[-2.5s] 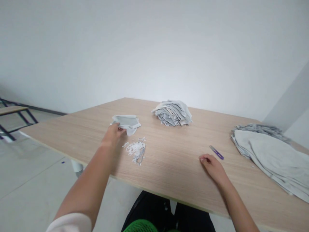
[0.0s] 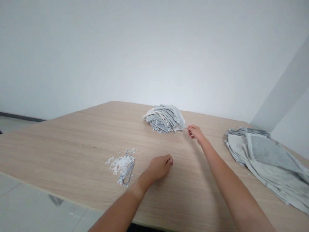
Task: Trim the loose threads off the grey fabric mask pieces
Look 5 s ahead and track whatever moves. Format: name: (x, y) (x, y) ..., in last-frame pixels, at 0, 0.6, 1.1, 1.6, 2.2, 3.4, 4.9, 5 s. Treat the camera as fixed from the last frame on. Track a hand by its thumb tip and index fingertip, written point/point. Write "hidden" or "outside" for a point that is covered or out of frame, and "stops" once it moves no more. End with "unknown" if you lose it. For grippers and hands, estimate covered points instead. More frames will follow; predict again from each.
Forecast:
grey fabric mask piece: hidden (171, 113) (182, 98) (188, 152) (195, 194) (198, 171) (177, 187) (178, 193)
left hand: (172, 161)/(172, 165) (172, 161)/(173, 166) (172, 161)/(173, 166) (174, 158)/(176, 151) (176, 151)/(177, 148) (170, 154)/(173, 149) (142, 207)/(147, 202) (149, 207)/(149, 206)
right hand: (187, 129)/(187, 130) (176, 118)/(178, 119) (188, 85)/(189, 86) (197, 125)/(199, 128) (210, 178)/(214, 172) (238, 155)/(233, 163) (224, 227)/(222, 223) (222, 229)/outside

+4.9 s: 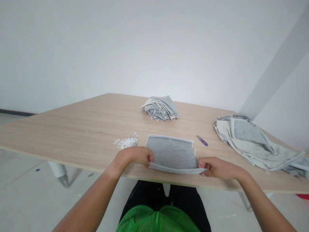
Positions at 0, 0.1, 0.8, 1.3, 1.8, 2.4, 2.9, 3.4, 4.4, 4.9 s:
grey fabric mask piece: (172, 154) (173, 158) (173, 154) (172, 152) (170, 150) (176, 149) (182, 149) stops
left hand: (147, 167)/(150, 165) (152, 167)/(152, 167) (163, 145)/(165, 143) (162, 142)/(164, 140) (153, 136)/(154, 135) (163, 130)/(164, 129) stops
right hand: (204, 175)/(204, 173) (202, 174)/(204, 177) (183, 145)/(181, 142) (182, 142)/(180, 138) (183, 141)/(182, 138) (181, 138)/(181, 138) (165, 135)/(164, 131) (167, 131)/(166, 136) (166, 131)/(165, 134) (166, 132)/(166, 132)

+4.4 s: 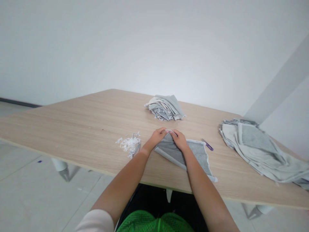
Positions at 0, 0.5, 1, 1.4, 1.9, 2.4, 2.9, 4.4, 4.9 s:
right hand: (171, 132)/(170, 135) (170, 134)/(170, 134) (171, 133)/(171, 138) (170, 133)/(170, 136) (172, 131)/(172, 138) (170, 133)/(170, 133) (171, 132)/(171, 137) (174, 130)/(172, 131) (198, 135)/(196, 136)

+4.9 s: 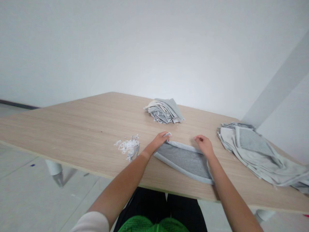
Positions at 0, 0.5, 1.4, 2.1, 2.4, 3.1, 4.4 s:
purple thread snips: (206, 148) (206, 148) (179, 129) (179, 136) (176, 135) (173, 138) (173, 138)
right hand: (196, 138)/(195, 139) (207, 149)/(210, 151) (179, 132)/(178, 131) (176, 136)/(177, 136) (177, 134)/(174, 139) (175, 137)/(174, 142) (174, 137)/(174, 143)

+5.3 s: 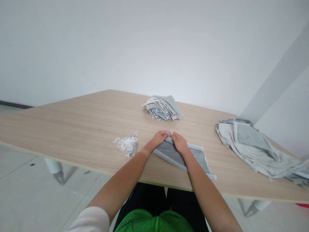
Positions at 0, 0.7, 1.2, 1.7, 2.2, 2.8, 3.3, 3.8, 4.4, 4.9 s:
purple thread snips: (171, 134) (171, 134) (171, 134) (171, 134) (171, 133) (176, 130) (183, 130) (178, 130) (174, 136) (174, 134)
left hand: (170, 134)/(168, 138) (170, 134)/(169, 138) (170, 134)/(170, 137) (170, 135)/(169, 138) (170, 134)/(170, 138) (169, 131)/(168, 133) (161, 128)/(164, 131) (157, 131)/(159, 130) (167, 137)/(169, 134) (167, 135)/(170, 131)
right hand: (173, 134)/(171, 139) (172, 134)/(171, 139) (173, 133)/(171, 139) (173, 133)/(171, 139) (174, 133)/(172, 139) (179, 130)/(177, 137) (186, 130)/(182, 136) (180, 130)/(179, 136) (171, 138)/(170, 138) (170, 137)/(171, 138)

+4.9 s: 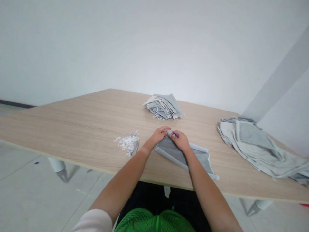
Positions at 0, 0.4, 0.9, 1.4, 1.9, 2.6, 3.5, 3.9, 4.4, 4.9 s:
grey fabric mask piece: (181, 154) (181, 154) (180, 154) (180, 154) (181, 154) (180, 154) (176, 152) (172, 147) (175, 149) (177, 150)
purple thread snips: (175, 133) (176, 131) (176, 130) (176, 131) (175, 131) (177, 130) (175, 135) (187, 134) (188, 131) (187, 130)
left hand: (168, 134)/(171, 130) (170, 134)/(171, 135) (168, 132)/(169, 133) (169, 131)/(169, 133) (171, 131)/(171, 132) (171, 130)/(171, 132) (160, 125)/(161, 127) (152, 127)/(152, 126) (166, 137)/(171, 135) (181, 139)/(182, 136)
right hand: (171, 136)/(172, 137) (173, 133)/(174, 137) (174, 133)/(174, 136) (173, 134)/(173, 136) (172, 132)/(174, 138) (173, 131)/(174, 136) (175, 140)/(174, 135) (187, 139)/(187, 137) (185, 135)/(187, 140) (185, 133)/(189, 137)

